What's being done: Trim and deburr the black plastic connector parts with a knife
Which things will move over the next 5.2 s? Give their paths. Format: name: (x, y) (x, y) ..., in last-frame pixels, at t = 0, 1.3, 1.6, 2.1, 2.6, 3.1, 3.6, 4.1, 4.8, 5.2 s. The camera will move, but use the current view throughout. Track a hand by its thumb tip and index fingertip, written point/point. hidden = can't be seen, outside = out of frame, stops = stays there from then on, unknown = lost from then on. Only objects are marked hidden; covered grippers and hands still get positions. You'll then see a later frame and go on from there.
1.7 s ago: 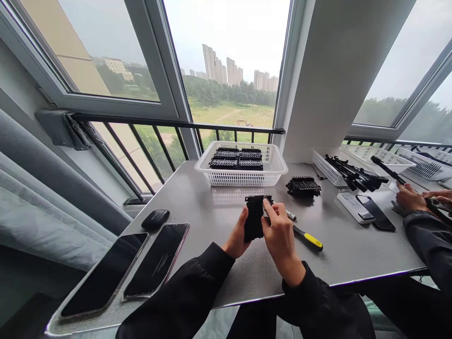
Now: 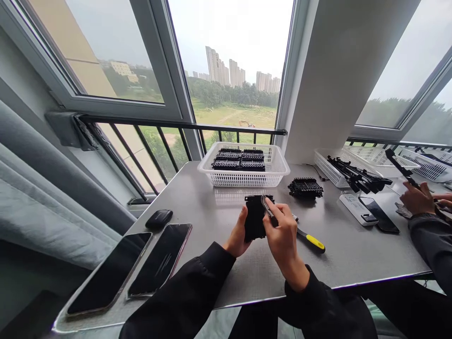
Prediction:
black plastic connector part: (256, 215) (250, 211) (249, 210) (248, 209) (257, 219) (252, 212) (256, 213) (253, 217) (256, 221) (258, 224)
small gray cloth: (268, 208) (259, 218) (260, 218) (262, 217) (264, 216) (251, 235) (262, 226) (273, 217) (277, 213) (282, 217)
left hand: (245, 204)/(266, 206) (237, 199)/(261, 202) (235, 198)/(259, 200) (234, 199)/(258, 201) (249, 208)/(270, 209) (235, 199)/(262, 203) (249, 204)/(266, 213) (254, 206)/(253, 203) (262, 210)/(255, 204) (266, 216)/(259, 208)
right hand: (267, 214)/(264, 199) (262, 228)/(252, 220) (257, 238)/(248, 235) (259, 234)/(252, 229) (261, 222)/(256, 206) (257, 236)/(246, 237) (258, 231)/(247, 212) (272, 218)/(263, 210) (273, 209)/(275, 215) (274, 208)/(279, 216)

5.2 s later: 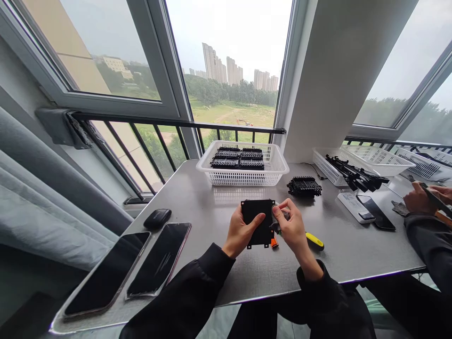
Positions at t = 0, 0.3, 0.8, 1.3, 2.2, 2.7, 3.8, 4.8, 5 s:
black plastic connector part: (258, 222) (241, 208) (261, 223) (260, 224) (250, 216) (252, 217) (257, 218) (252, 199) (255, 205)
small gray cloth: (282, 216) (273, 230) (287, 207) (277, 210) (273, 230) (261, 223) (271, 219) (278, 213) (283, 207)
left hand: (266, 214)/(259, 207) (245, 199)/(238, 194) (263, 210)/(262, 207) (264, 211)/(262, 208) (246, 200)/(246, 203) (245, 200)/(248, 205) (240, 197)/(260, 202) (250, 203)/(248, 197) (255, 210)/(252, 199)
right hand: (274, 206)/(279, 214) (262, 222)/(268, 227) (283, 205)/(279, 198) (278, 212)/(270, 201) (273, 230)/(263, 229) (265, 229)/(253, 223) (272, 224)/(259, 214) (275, 216)/(272, 212) (278, 208)/(277, 205)

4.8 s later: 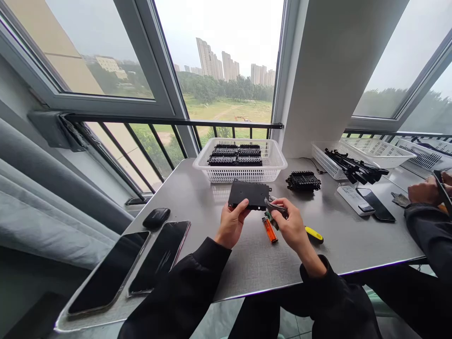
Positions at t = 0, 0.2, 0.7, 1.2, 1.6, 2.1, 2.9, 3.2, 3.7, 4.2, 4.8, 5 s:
black plastic connector part: (249, 195) (253, 201) (264, 216) (259, 215) (257, 214) (246, 207) (249, 203) (256, 205) (256, 192) (245, 188) (252, 191) (255, 192)
small gray cloth: (276, 208) (281, 201) (287, 199) (282, 205) (277, 209) (271, 223) (253, 222) stops
white marker pen: (282, 203) (282, 203) (282, 203) (282, 203) (282, 203) (282, 203) hidden hidden hidden (277, 201) (292, 194) (290, 195)
left hand: (248, 199)/(246, 193) (253, 206)/(250, 194) (267, 215)/(265, 204) (263, 208)/(259, 201) (260, 207)/(256, 201) (251, 199)/(246, 195) (250, 207)/(239, 214) (255, 213)/(250, 205) (252, 201)/(248, 194) (243, 198)/(236, 192) (249, 202)/(243, 194) (251, 203)/(246, 195)
right hand: (273, 212)/(270, 207) (276, 203)/(275, 200) (282, 197)/(282, 195) (279, 203)/(272, 194) (273, 210)/(264, 200) (269, 224)/(257, 221) (273, 202)/(263, 202) (269, 208)/(264, 202) (278, 198)/(275, 195) (282, 206)/(281, 202) (288, 194)/(288, 186) (280, 197)/(277, 200)

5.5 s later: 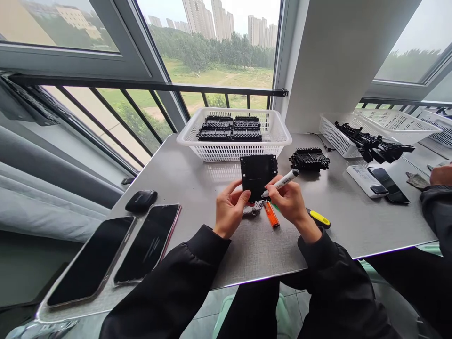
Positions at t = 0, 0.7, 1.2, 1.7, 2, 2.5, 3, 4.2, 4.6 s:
black plastic connector part: (258, 176) (257, 178) (258, 179) (262, 182) (264, 183) (264, 184) (254, 180) stops
white marker pen: (281, 183) (287, 193) (283, 193) (285, 185) (285, 185) (286, 183) (292, 172) hidden (282, 188)
right hand: (267, 188)/(268, 194) (271, 189)/(272, 188) (267, 191)/(267, 190) (276, 183)/(269, 171) (275, 182)/(268, 170) (277, 181)/(271, 168) (287, 181)/(283, 167) (265, 193)/(261, 190) (253, 199)/(251, 203)

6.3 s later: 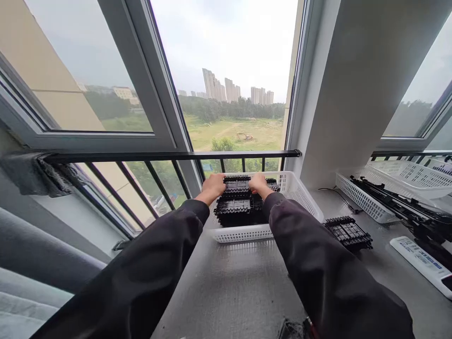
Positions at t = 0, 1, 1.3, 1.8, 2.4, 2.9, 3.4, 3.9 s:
black plastic connector part: (346, 231) (340, 229) (338, 228) (348, 243) (290, 261) (291, 263) (296, 265) (313, 278)
green lighter: (325, 314) (325, 314) (325, 314) (325, 314) (325, 314) (317, 303) outside outside
left hand: (224, 186)/(226, 178) (223, 260)/(238, 251) (279, 293)/(297, 289) (284, 282)/(287, 267) (278, 281)/(271, 260) (277, 282)/(271, 261) (283, 288)/(274, 262) (301, 308)/(290, 277)
right hand: (247, 185)/(249, 182) (364, 243)/(347, 234) (359, 239)/(344, 233) (349, 269)/(337, 257) (327, 286)/(317, 264) (320, 310)/(317, 307) (321, 337)/(318, 334) (325, 334)/outside

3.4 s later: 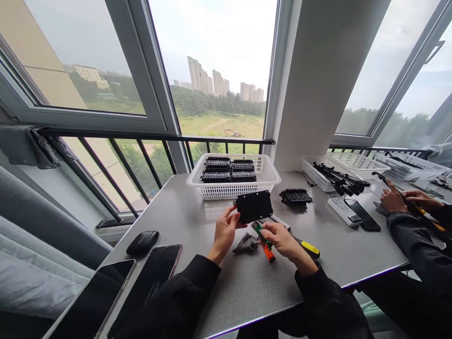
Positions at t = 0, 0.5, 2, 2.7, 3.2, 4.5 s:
black plastic connector part: (254, 206) (262, 210) (265, 216) (267, 216) (264, 212) (257, 216)
green lighter: (261, 233) (259, 234) (277, 225) (273, 232) (265, 233) (275, 229)
left hand: (241, 212)/(239, 206) (250, 219)/(248, 211) (251, 222)/(249, 217) (254, 224)/(251, 218) (253, 221)/(250, 215) (256, 225)/(251, 220)
right hand: (259, 231)/(260, 236) (258, 222)/(253, 236) (281, 217)/(281, 227) (274, 221)/(273, 232) (264, 224)/(264, 233) (273, 219)/(272, 233)

